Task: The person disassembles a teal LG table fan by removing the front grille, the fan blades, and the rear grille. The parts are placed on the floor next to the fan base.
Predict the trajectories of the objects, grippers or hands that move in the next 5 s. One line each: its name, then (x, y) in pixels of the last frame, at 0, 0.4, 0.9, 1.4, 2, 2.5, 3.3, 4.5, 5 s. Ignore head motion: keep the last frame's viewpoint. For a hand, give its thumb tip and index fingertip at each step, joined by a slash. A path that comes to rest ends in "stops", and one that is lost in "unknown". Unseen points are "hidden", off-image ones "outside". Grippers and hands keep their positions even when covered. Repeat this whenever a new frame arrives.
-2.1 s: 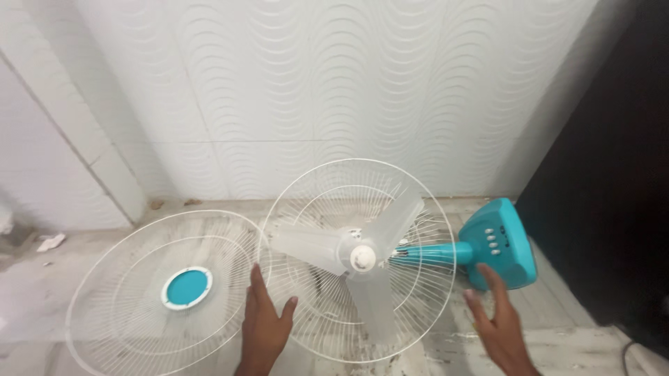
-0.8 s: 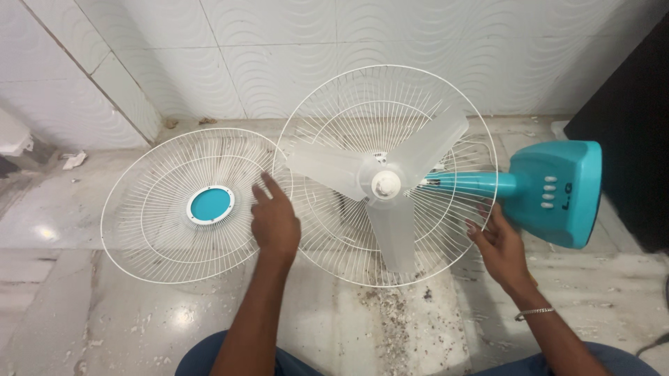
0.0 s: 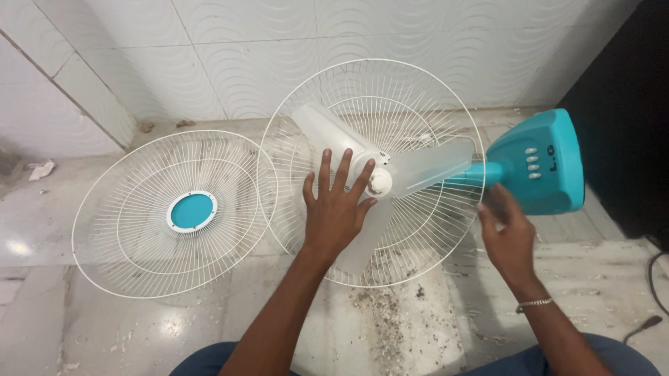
white round blade cap nut: (380, 182) (380, 182) (380, 182) (365, 180) (366, 181) (368, 177) (373, 174) stops
left hand: (375, 201)/(373, 163) (379, 200)/(366, 163) (362, 212)/(352, 160) (361, 210)/(352, 160) (361, 210)/(352, 161) (361, 208)/(351, 159) (363, 206)/(350, 158) (382, 190)/(367, 170) (356, 191)/(380, 166)
right hand: (479, 208)/(496, 184) (451, 213)/(464, 186) (387, 206)/(391, 173) (370, 195)/(370, 169) (369, 195)/(368, 173) (373, 187)/(370, 172) (363, 180)/(384, 187) (452, 213)/(481, 181) (461, 211)/(482, 180)

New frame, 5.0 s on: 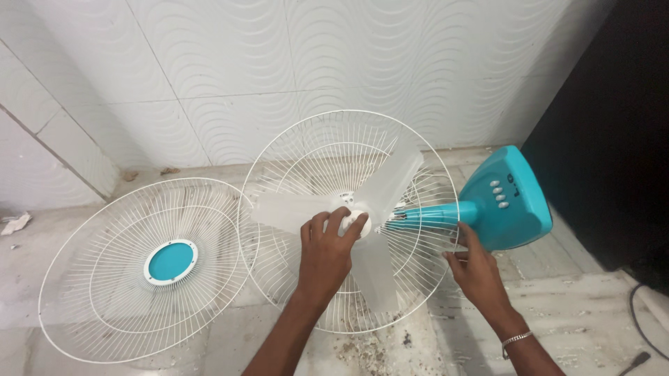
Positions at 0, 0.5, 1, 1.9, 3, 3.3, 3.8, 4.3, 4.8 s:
left hand: (341, 240)/(363, 215) (371, 234)/(356, 217) (366, 236)/(362, 218) (369, 238)/(360, 210) (374, 233)/(349, 207) (373, 236)/(353, 222) (367, 235)/(356, 207) (366, 236)/(364, 221) (366, 234)/(360, 215)
right hand: (444, 254)/(460, 223) (480, 231)/(496, 207) (515, 227)/(551, 204) (524, 232)/(562, 206) stops

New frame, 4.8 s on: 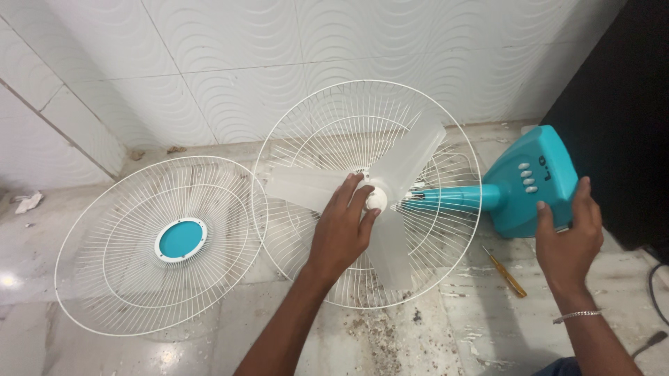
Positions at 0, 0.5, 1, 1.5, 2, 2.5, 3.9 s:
left hand: (376, 210)/(370, 190) (370, 205)/(363, 179) (374, 209)/(366, 195) (380, 211)/(362, 182) (365, 214)/(379, 195) (370, 210)/(371, 189) (374, 214)/(358, 185)
right hand: (542, 208)/(585, 181) (541, 207)/(585, 182) (542, 205)/(585, 184) (544, 203)/(582, 184) (542, 199)/(578, 179) (540, 203)/(570, 181) (530, 206)/(571, 176)

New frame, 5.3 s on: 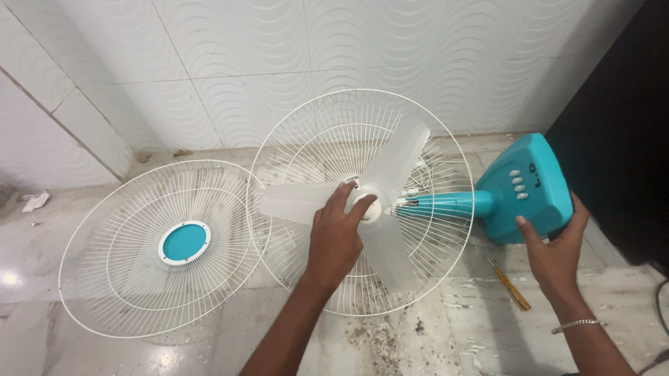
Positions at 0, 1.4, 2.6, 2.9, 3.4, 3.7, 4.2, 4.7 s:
left hand: (351, 222)/(370, 196) (369, 218)/(364, 201) (381, 222)/(365, 188) (372, 219)/(369, 200) (381, 220)/(359, 188) (368, 218)/(367, 200) (380, 221)/(362, 190) (363, 223)/(377, 203)

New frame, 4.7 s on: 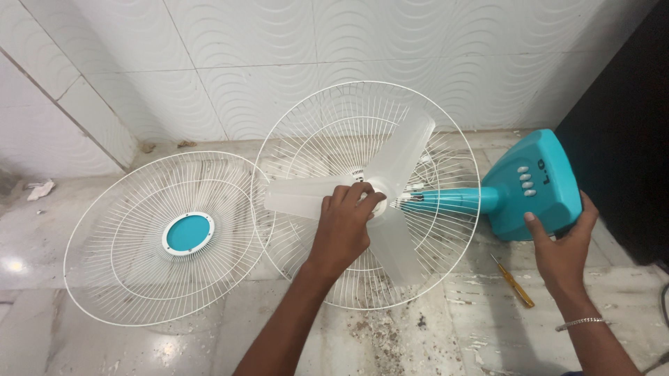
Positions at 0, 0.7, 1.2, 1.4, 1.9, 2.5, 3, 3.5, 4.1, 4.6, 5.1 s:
white round blade cap nut: (375, 202) (375, 199) (374, 201) (375, 199) (374, 200) (375, 200) (376, 200) (375, 200) (377, 191) (370, 203) (383, 245)
left hand: (367, 217)/(382, 197) (358, 223)/(385, 202) (374, 215)/(377, 196) (356, 223)/(384, 200) (385, 216)/(367, 189) (364, 223)/(373, 184) (360, 225)/(386, 201) (381, 214)/(369, 192) (371, 202)/(376, 180) (360, 210)/(368, 197) (371, 251)/(377, 242)
right hand: (525, 218)/(576, 190) (526, 218)/(576, 190) (524, 217)/(575, 189) (526, 217)/(576, 189) (527, 217)/(577, 189) (526, 218)/(579, 190) (527, 219)/(577, 190) (526, 218)/(578, 190) (526, 218)/(577, 190) (546, 215)/(618, 194) (416, 273)/(433, 225)

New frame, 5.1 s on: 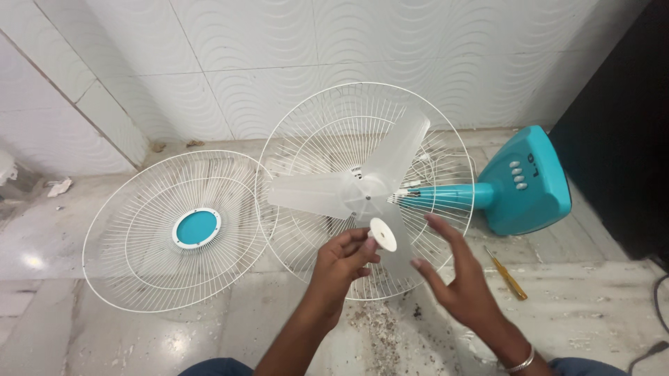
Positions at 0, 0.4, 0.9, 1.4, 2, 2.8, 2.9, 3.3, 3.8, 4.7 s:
white round blade cap nut: (383, 235) (413, 244) (455, 227) (470, 228) (637, 218) (585, 235) (584, 238) stops
left hand: (371, 241)/(377, 234) (412, 256)/(403, 249) (388, 227)/(374, 200) (382, 226)/(373, 186) (373, 219)/(358, 181) (370, 216)/(351, 176) (371, 216)/(352, 176) (370, 216)/(354, 177) (369, 215)/(352, 174) (356, 212)/(334, 173)
right hand: (414, 262)/(430, 216) (414, 271)/(409, 239) (453, 242)/(455, 217) (484, 229)/(454, 222) (651, 225)/(634, 222) (579, 239)/(594, 241) (578, 242)/(594, 243) (610, 234)/(625, 235) (511, 249)/(504, 251) (469, 240)/(467, 259)

